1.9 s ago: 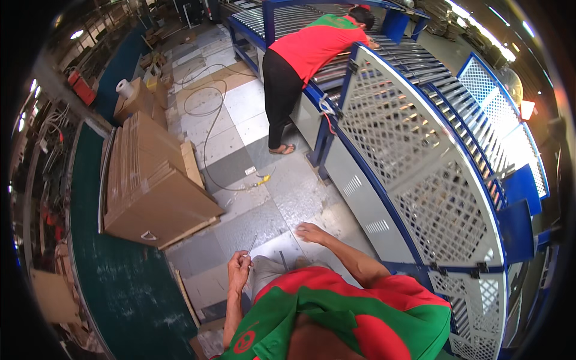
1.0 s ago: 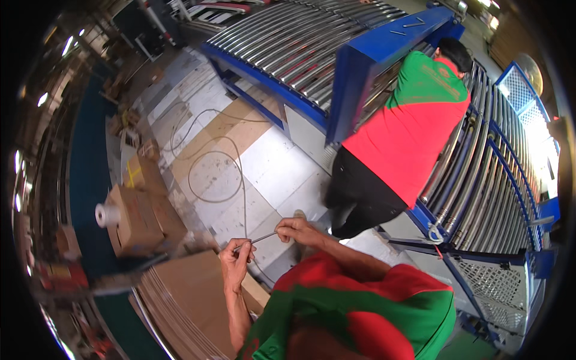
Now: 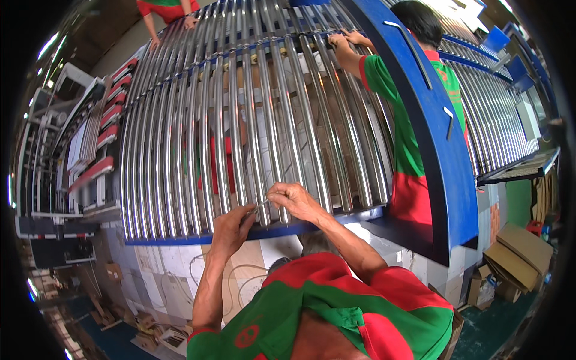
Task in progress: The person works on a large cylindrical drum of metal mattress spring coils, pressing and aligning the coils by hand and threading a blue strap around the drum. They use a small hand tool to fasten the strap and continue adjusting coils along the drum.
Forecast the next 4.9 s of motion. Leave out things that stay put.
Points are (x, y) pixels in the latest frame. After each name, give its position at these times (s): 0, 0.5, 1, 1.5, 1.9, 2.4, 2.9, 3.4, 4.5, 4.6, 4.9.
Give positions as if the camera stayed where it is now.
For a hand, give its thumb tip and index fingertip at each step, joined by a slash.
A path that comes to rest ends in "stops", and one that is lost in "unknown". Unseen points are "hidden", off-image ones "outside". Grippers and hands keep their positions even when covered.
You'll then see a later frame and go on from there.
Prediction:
metal hex key: (257, 206) (244, 113) (253, 45) (262, 41) (261, 40) (263, 43) (264, 46) (257, 48) stops
left hand: (251, 217)/(252, 207) (234, 103)/(237, 111) (256, 41)/(258, 44) (266, 41)/(265, 43) (262, 34)/(262, 39) (265, 51)/(264, 51) (270, 41)/(267, 41) (258, 46)/(259, 46) stops
right hand: (271, 198)/(271, 202) (267, 112)/(263, 115) (262, 103)/(272, 86) (259, 98)/(271, 84) (260, 56)/(272, 61) (259, 57)/(264, 54) (256, 57)/(265, 55) (257, 57)/(265, 54) (251, 58)/(257, 54) stops

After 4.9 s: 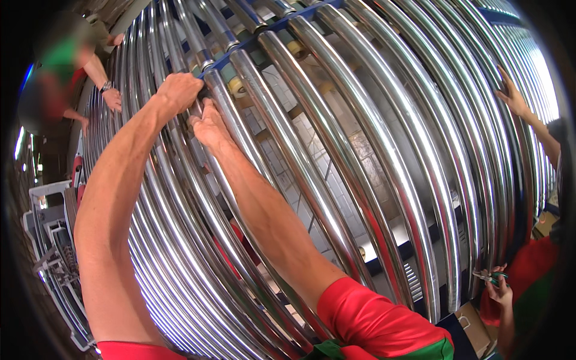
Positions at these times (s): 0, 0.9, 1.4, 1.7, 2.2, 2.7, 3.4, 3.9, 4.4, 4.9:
metal hex key: (196, 97) (158, 123) (157, 123) (173, 134) (158, 108) (160, 110) (171, 97) (178, 131) (166, 107) (158, 112)
left hand: (192, 93)/(190, 91) (153, 106)/(157, 106) (160, 116)/(160, 117) (173, 123)/(170, 122) (156, 101)/(155, 109) (155, 104)/(152, 112) (155, 78)/(160, 82) (173, 119)/(174, 114) (170, 89)/(175, 93) (162, 95)/(168, 102)
right hand: (192, 117)/(202, 99) (198, 114)/(216, 94) (200, 113)/(216, 96) (196, 113)/(213, 96) (200, 113)/(216, 96) (199, 114)/(215, 95) (200, 113)/(217, 94) (199, 113)/(215, 96) stops

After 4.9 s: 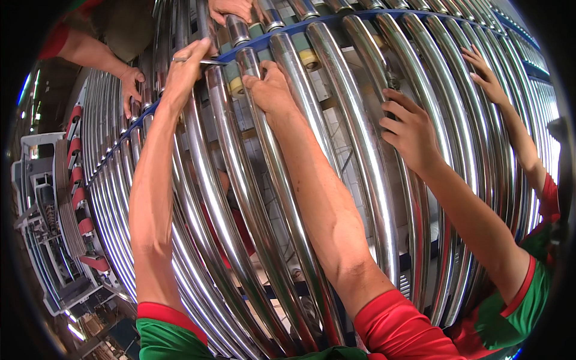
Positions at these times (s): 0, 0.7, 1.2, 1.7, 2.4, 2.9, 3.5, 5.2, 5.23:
metal hex key: (200, 61) (240, 65) hidden hidden hidden hidden (199, 18) (245, 29) (247, 28)
left hand: (211, 43)/(213, 54) (243, 64)/(246, 56) (261, 68)/(262, 62) (258, 11)/(260, 7) (261, 26)/(260, 34) (255, 29)/(250, 41) (220, 8)/(216, 22) (247, 45)/(225, 32) (249, 50)/(227, 36)
right hand: (245, 77)/(263, 64) (243, 78)/(265, 63) (243, 78)/(259, 64) (243, 78)/(261, 64) (244, 78)/(264, 63) (242, 79)/(262, 62) (242, 78)/(262, 62) (248, 61)/(247, 65) (248, 60)/(246, 65)

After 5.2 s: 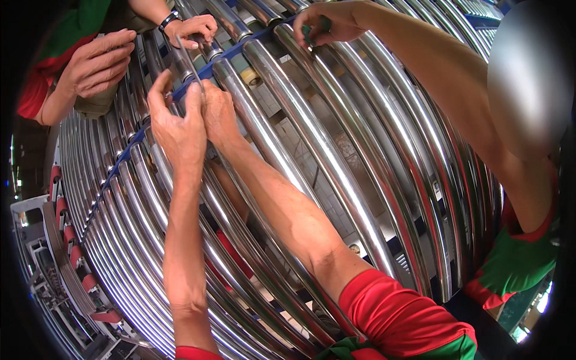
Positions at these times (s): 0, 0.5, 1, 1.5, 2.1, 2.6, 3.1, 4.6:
metal hex key: (190, 63) (191, 64) (195, 68) (233, 124) (231, 136) (202, 126) (211, 175) hidden
left hand: (193, 84)/(172, 76) (209, 153)/(191, 132) (210, 157)/(200, 131) (210, 155)/(202, 135) (211, 154)/(201, 137) (185, 139)/(191, 124) (203, 189)/(200, 178) (163, 118)/(164, 116)
right hand: (197, 92)/(197, 97) (198, 90)/(197, 90) (200, 95)/(199, 93) (243, 145)/(239, 131) (236, 150)/(236, 132) (228, 145)/(233, 137) (229, 164)/(218, 154) (191, 169)/(200, 129)

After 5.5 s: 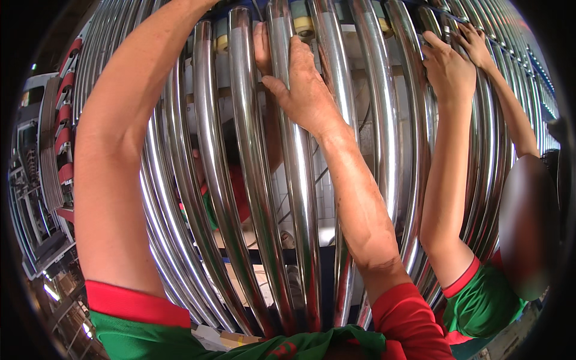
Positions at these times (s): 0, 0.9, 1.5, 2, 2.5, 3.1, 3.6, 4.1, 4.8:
left hand: outside outside outside outside outside outside outside outside (281, 1)/outside
right hand: (270, 80)/(300, 40) (271, 81)/(303, 44) (278, 91)/(307, 46) (273, 86)/(301, 44) (304, 20)/(308, 8) (291, 12)/(293, 7) (307, 9)/(302, 2) (301, 5)/(304, 0) outside

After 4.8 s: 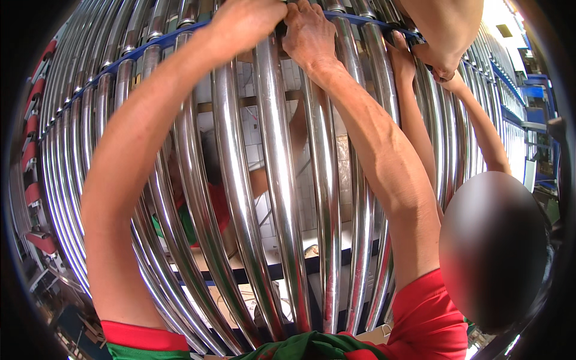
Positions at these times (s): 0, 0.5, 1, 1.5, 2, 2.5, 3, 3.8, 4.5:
left hand: (270, 19)/(270, 13) (252, 8)/(248, 6) (270, 30)/(272, 28) (278, 8)/(282, 7) outside outside (303, 4)/(295, 0) (294, 10)/(279, 0) (288, 4)/outside
right hand: (290, 18)/(293, 14) (298, 21)/(294, 9) (291, 20)/(297, 12) (287, 34)/(308, 10) (295, 33)/(298, 44) (300, 36)/(304, 39) (303, 41)/(309, 35) (292, 44)/(307, 37) (300, 43)/(312, 38)

